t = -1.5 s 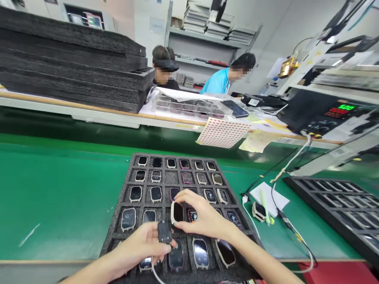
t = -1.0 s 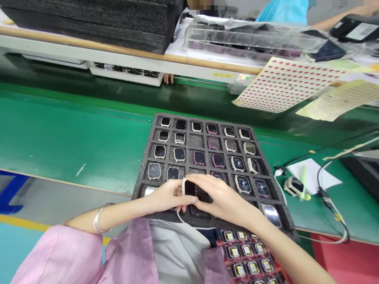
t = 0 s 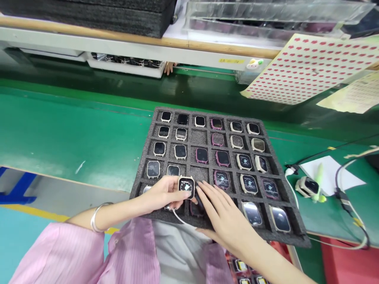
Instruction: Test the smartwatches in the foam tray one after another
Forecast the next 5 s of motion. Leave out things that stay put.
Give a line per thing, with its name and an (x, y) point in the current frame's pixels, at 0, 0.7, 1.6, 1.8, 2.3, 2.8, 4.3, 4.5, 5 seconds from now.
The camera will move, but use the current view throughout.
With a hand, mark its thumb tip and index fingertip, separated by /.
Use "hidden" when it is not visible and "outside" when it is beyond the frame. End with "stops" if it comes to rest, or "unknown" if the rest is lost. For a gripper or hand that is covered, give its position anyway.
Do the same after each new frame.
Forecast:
black charging dock with white cable: hidden hidden (173, 175) (172, 174) hidden hidden (154, 181) (151, 182) hidden
silver smartwatch: (186, 187) (192, 185) hidden hidden (201, 162) stops
silver smartwatch: (173, 170) (173, 170) (178, 162) (180, 160) (172, 175) (171, 181) hidden (178, 160) (178, 160)
silver smartwatch: (153, 169) (153, 169) (153, 169) (153, 169) (153, 169) (153, 169) (159, 155) (159, 175) (153, 184)
left hand: (196, 192)/(193, 197) (200, 189)/(197, 188) (179, 183)/(181, 174) (179, 183)/(181, 171) (180, 182)/(180, 174) (178, 184)/(179, 182) (162, 193)/(162, 184) (163, 199)/(162, 181) (159, 186)/(158, 186)
right hand: (196, 224)/(195, 189) (199, 217)/(194, 174) (180, 167)/(178, 159) (179, 165)/(179, 156) (175, 183)/(166, 169) (173, 189)/(165, 173) (159, 162)/(159, 153) (161, 180)/(157, 168) (156, 191)/(151, 179)

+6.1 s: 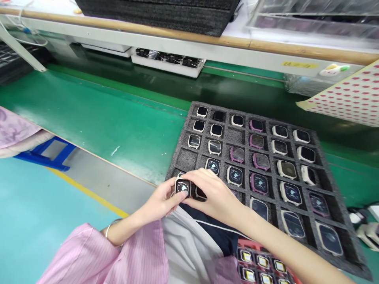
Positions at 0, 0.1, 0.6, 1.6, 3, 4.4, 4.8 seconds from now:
silver smartwatch: (183, 188) (183, 188) (182, 187) (189, 161) stops
silver smartwatch: hidden hidden hidden (183, 180) (183, 193) stops
left hand: (189, 190)/(186, 190) (189, 190)/(186, 190) (189, 190)/(187, 189) (178, 199)/(183, 192) (191, 195)/(187, 194) stops
right hand: (183, 196)/(181, 182) (183, 196)/(181, 182) (183, 196)/(180, 183) (185, 186)/(185, 177) (186, 203)/(180, 183) stops

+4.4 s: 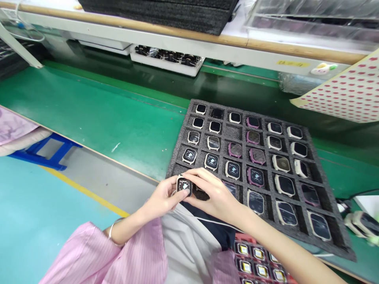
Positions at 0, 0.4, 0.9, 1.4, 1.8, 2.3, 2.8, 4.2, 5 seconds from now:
black charging dock with white cable: hidden hidden (193, 223) (190, 184) (198, 185) hidden hidden (217, 193) hidden
silver smartwatch: (184, 186) (184, 186) (182, 176) (184, 178) stops
silver smartwatch: hidden hidden hidden (205, 182) (211, 190) (206, 188) (206, 194) (213, 186) (213, 186)
left hand: (192, 189)/(189, 188) (191, 189)/(189, 186) (194, 249)/(196, 232) (199, 198)/(197, 187) (213, 209)/(212, 186) (213, 192)/(209, 191) (211, 197)/(207, 196) (228, 209)/(224, 197) (245, 204)/(238, 197)
right hand: (186, 194)/(180, 179) (186, 193)/(180, 178) (184, 186)/(182, 170) (203, 189)/(202, 178) (210, 198)/(206, 181) (204, 197)/(202, 180) (205, 202)/(200, 183) (232, 201)/(228, 188) (232, 204)/(228, 186)

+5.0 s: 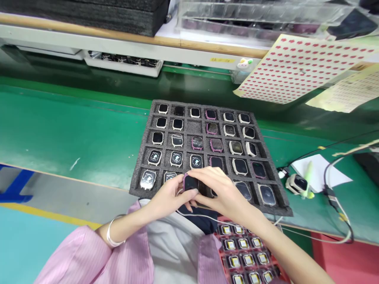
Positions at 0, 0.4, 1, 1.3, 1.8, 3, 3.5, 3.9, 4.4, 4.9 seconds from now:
black charging dock with white cable: hidden hidden hidden (186, 191) (202, 192) hidden hidden hidden (201, 192) (223, 195)
purple smartwatch: (191, 184) (190, 190) (190, 189) (200, 181) (193, 187) stops
silver smartwatch: (215, 185) (215, 185) (215, 185) (215, 185) (218, 190) (209, 194) (208, 196) (209, 198) (226, 191) hidden
silver smartwatch: (243, 190) (243, 190) (243, 190) (243, 190) (243, 190) (243, 190) (243, 190) (243, 190) (243, 190) (240, 200)
left hand: (200, 190)/(198, 184) (199, 192)/(198, 188) (197, 192)/(196, 188) (198, 203)/(194, 188) (215, 204)/(210, 194) (219, 198)/(213, 198) (219, 199)/(212, 200) (218, 201)/(211, 200) (219, 207)/(209, 196) (236, 208)/(228, 200)
right hand: (192, 193)/(186, 177) (190, 199)/(185, 180) (191, 199)/(185, 179) (199, 191)/(197, 174) (221, 195)/(217, 181) (212, 201)/(208, 185) (209, 204)/(207, 188) (210, 207)/(207, 188) (221, 202)/(221, 184) (246, 205)/(235, 189)

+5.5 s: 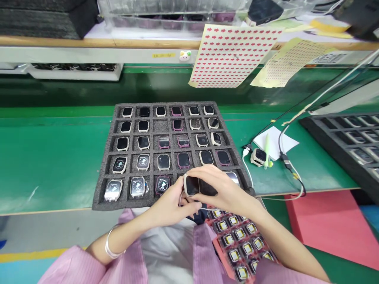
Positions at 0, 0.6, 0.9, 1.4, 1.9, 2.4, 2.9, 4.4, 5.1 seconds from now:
black charging dock with white cable: hidden hidden hidden hidden hidden (189, 192) (200, 189) hidden (205, 193)
silver smartwatch: (192, 185) (189, 189) (190, 190) (190, 191) (191, 193) (202, 188) (214, 179) stops
silver smartwatch: (232, 178) (232, 178) (232, 178) (232, 178) (232, 178) (232, 178) (233, 181) (202, 194) (233, 185)
left hand: (202, 203)/(199, 182) (198, 191)/(195, 189) (199, 192)/(195, 189) (200, 194)/(196, 189) (202, 196)/(198, 191) (207, 210)/(199, 191) (214, 204)/(208, 194) (213, 197)/(207, 196) (219, 214)/(211, 198)
right hand: (194, 194)/(187, 178) (190, 197)/(186, 182) (190, 199)/(187, 184) (193, 200)/(187, 183) (193, 203)/(189, 185) (204, 198)/(199, 178) (234, 190)/(225, 176) (204, 203)/(201, 185) (229, 195)/(229, 177)

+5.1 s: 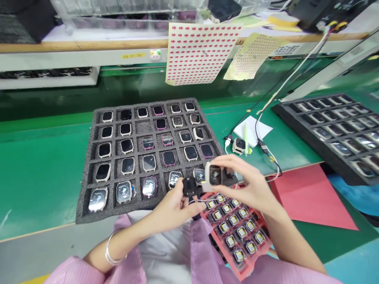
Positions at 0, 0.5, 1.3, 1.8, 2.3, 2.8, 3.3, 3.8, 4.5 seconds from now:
black charging dock with white cable: (189, 186) (196, 177) hidden hidden hidden hidden hidden hidden hidden
silver smartwatch: (98, 199) (98, 199) (98, 199) (102, 190) (100, 193) (98, 182) (114, 187) (117, 186) (117, 188)
silver smartwatch: (124, 192) (124, 192) (124, 192) (122, 186) (125, 186) (126, 187) (134, 174) (133, 171) (134, 181)
silver smartwatch: (214, 174) (215, 162) stops
left hand: (203, 203)/(197, 190) (217, 200)/(211, 176) (179, 201)/(183, 191) (102, 189)/(100, 186) (103, 187)/(100, 188) (103, 179)/(108, 167) (122, 186)/(115, 169) (126, 186)/(121, 169) (126, 187)/(122, 169)
right hand: (211, 184)/(209, 167) (217, 202)/(209, 178) (200, 138)/(199, 141) (122, 187)/(124, 182) (126, 188)/(124, 177) (125, 188)/(124, 181) (130, 172)/(134, 167) (135, 167)/(129, 158) (136, 177)/(130, 169)

